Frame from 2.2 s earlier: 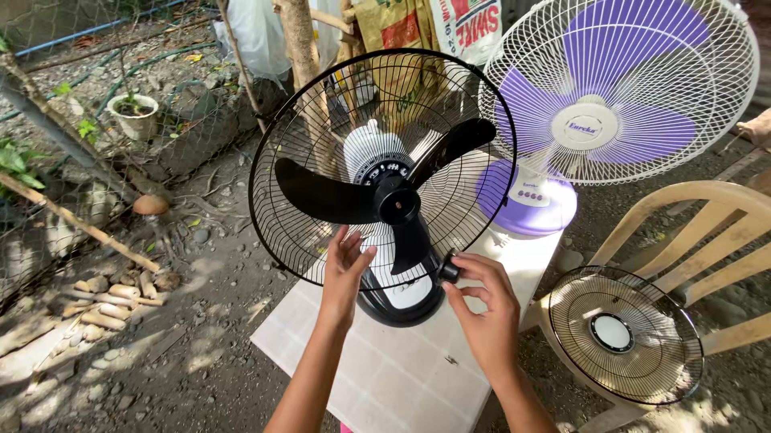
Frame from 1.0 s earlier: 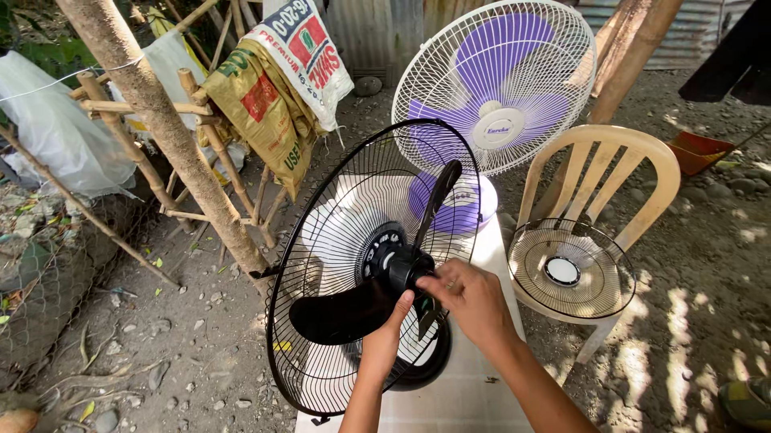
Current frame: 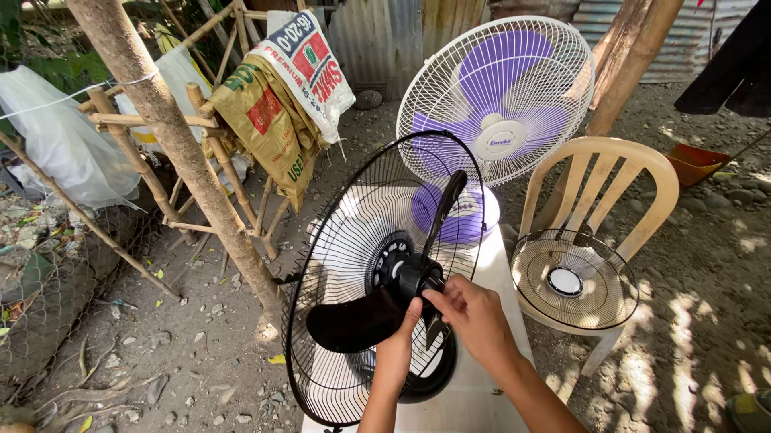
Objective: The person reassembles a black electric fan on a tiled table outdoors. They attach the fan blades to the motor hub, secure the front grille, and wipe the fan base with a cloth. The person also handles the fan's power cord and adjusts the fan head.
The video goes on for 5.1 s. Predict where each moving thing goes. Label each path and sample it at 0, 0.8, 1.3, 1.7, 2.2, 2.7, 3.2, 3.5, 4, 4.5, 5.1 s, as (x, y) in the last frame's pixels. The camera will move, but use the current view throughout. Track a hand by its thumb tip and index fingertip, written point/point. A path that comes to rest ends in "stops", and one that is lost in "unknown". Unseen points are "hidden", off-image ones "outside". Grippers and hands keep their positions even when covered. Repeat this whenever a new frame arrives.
black round blade cap: (431, 286) (453, 289) (434, 286) (433, 284) (435, 284) (430, 286) (427, 284) (430, 289) (445, 290) (395, 360) (318, 417)
left hand: (416, 302)/(417, 295) (416, 300)/(417, 293) (417, 300)/(417, 290) (418, 299)/(418, 293) (416, 298)/(418, 295) (418, 295)/(413, 292) (408, 292)/(409, 295) (407, 294)/(405, 289) (405, 301)/(403, 294) (376, 372)/(385, 346) outside/(352, 387)
right hand: (428, 303)/(444, 292) (439, 293)/(447, 274) (439, 301)/(442, 269) (431, 295)/(435, 272) (430, 301)/(442, 301) (428, 310)/(426, 278) (426, 276)/(438, 306) (425, 308)/(438, 284) (437, 310)/(446, 276) (419, 399)/(434, 324) (350, 391)/(332, 355)

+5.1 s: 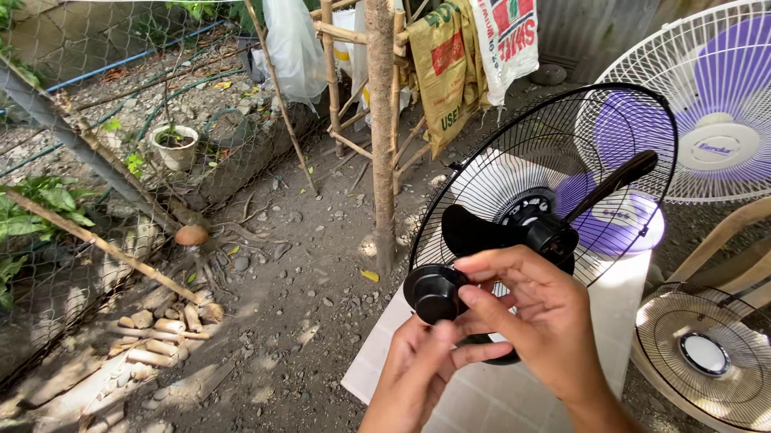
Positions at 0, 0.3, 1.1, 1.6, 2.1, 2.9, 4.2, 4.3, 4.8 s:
black round blade cap: (436, 296) (457, 285) (531, 280) (557, 257) (559, 253) (560, 255) (560, 252) (562, 253) (566, 258)
left hand: (442, 315)/(473, 289) (426, 286)/(452, 300) (510, 298)/(511, 295) (535, 276)/(527, 249) (536, 262)/(532, 263) (539, 259)/(540, 258) (536, 260)/(535, 253) (538, 261)/(535, 256) (540, 264)/(541, 263)
right hand: (470, 292)/(467, 255) (492, 274)/(481, 247) (532, 295)/(543, 264) (550, 272)/(569, 251) (546, 272)/(563, 246) (553, 260)/(566, 258) (552, 262)/(566, 250) (551, 267)/(571, 242) (555, 271)/(579, 252)

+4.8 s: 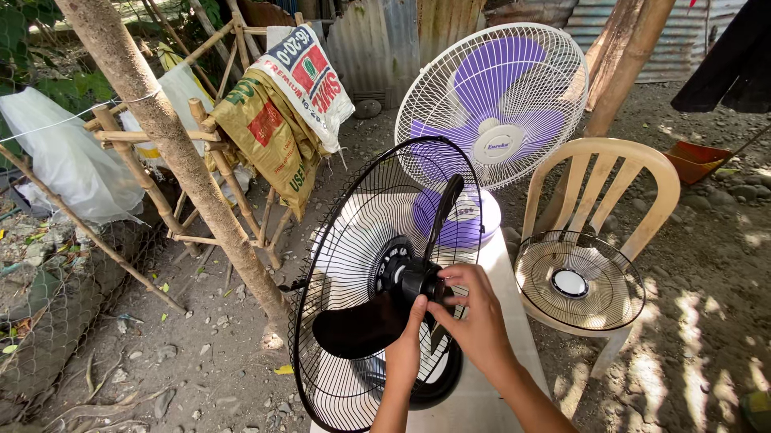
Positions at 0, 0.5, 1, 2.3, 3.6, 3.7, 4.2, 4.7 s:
left hand: (420, 298)/(421, 294) (417, 298)/(407, 288) (418, 299)/(418, 296) (417, 298)/(420, 303) (419, 301)/(419, 298) (418, 298)/(420, 299) (415, 298)/(413, 295) (414, 299)/(414, 311)
right hand: (432, 301)/(442, 276) (437, 290)/(444, 282) (431, 292)/(440, 279) (429, 306)/(432, 278) (421, 293)/(439, 277) (421, 290)/(439, 275) (423, 281)/(442, 302) (417, 299)/(449, 295)

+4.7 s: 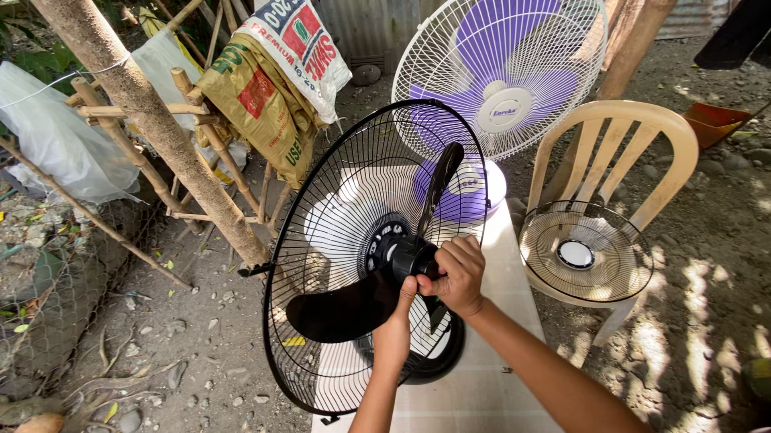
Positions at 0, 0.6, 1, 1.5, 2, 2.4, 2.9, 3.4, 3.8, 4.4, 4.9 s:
black round blade cap: (429, 262) (411, 252) stops
black wire front fan grille with white center: (576, 254) (576, 254) (576, 254) (546, 247) (641, 260) (703, 295) outside outside (485, 382) (479, 384) (438, 386)
left hand: (412, 278)/(414, 290) (486, 320)/(439, 309) (550, 312)/(545, 301) (552, 315)/(545, 302) (595, 369)/(620, 345) (591, 344)/(593, 333) outside outside outside outside outside
right hand: (414, 280)/(450, 274) (472, 278)/(477, 261) (555, 311)/(551, 310) (547, 306)/(546, 309) (673, 360)/(654, 350) (679, 361)/(646, 363) (635, 383)/(616, 387) (508, 282)/(501, 293) (505, 286)/(493, 256) (475, 299)/(467, 280) (440, 301)/(431, 284)

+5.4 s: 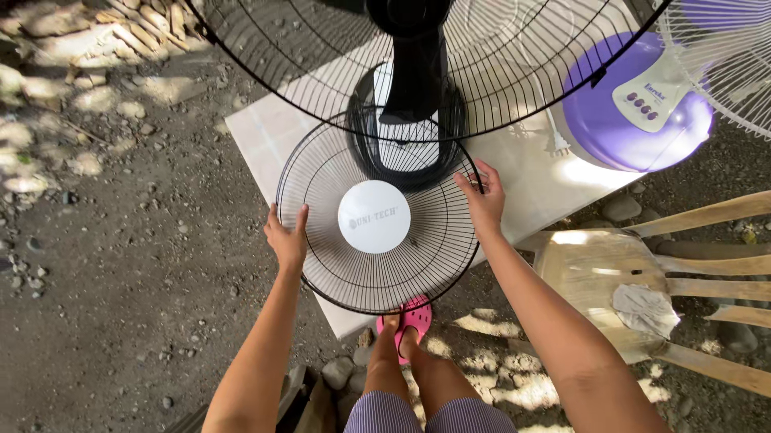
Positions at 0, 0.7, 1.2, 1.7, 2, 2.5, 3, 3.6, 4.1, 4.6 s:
white cloth: (644, 310) (644, 310) (644, 310) (644, 310) (644, 310) (639, 275) (621, 285) (671, 264) (475, 287) (421, 210)
left hand: (304, 208)/(269, 205) (302, 211)/(264, 205) (301, 213)/(265, 207) (507, 284)/(515, 249) (593, 316)/(615, 291) (616, 306)/(631, 286) (629, 270)/(610, 253) (644, 264)/(608, 221) (451, 248)/(465, 251) (382, 251)/(326, 208)
right hand: (456, 176)/(473, 160) (460, 174)/(471, 164) (456, 181)/(468, 171) (539, 230)/(546, 224) (618, 296)/(627, 291) (597, 284)/(613, 274) (628, 307)/(622, 304) (670, 280)/(662, 272) (486, 284)/(482, 243) (408, 216)/(414, 196)

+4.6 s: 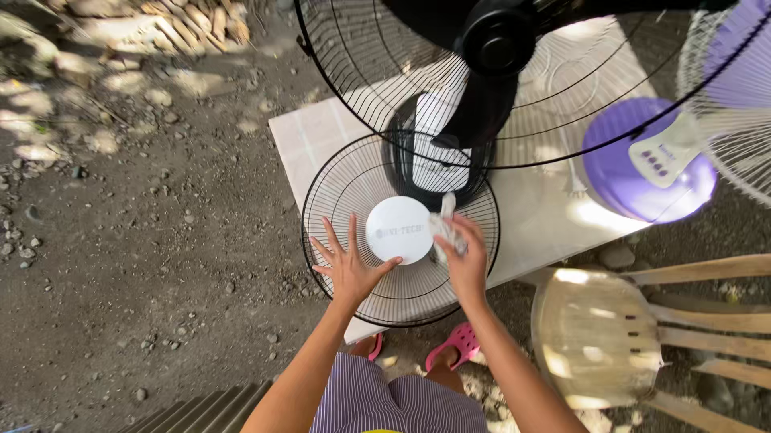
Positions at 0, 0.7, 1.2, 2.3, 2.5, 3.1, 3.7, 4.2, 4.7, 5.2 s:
black wire front fan grille with white center: (400, 231) (398, 232) (399, 233) (401, 230) (403, 231) (404, 235) (393, 224) (359, 267) (266, 277) (516, 74)
white cloth: (448, 231) (430, 229) (419, 216) (379, 211) (394, 243) (407, 201) (555, 240) stops
left hand: (402, 264)/(354, 215) (404, 274)/(355, 217) (404, 276)/(356, 216) (402, 271)/(336, 222) (403, 269)/(333, 223) (406, 276)/(336, 230) (336, 239)/(284, 246) (272, 313)/(271, 342) outside/(145, 406) (331, 73)/(249, 60)
right hand: (435, 235)/(444, 217) (433, 234)/(423, 216) (431, 236)/(421, 219) (382, 231)/(376, 213) (396, 257)/(388, 241) (412, 223)/(401, 206) (498, 220)/(528, 199) (444, 246)/(455, 235) (434, 193)/(434, 141) (707, 148)/(757, 97)

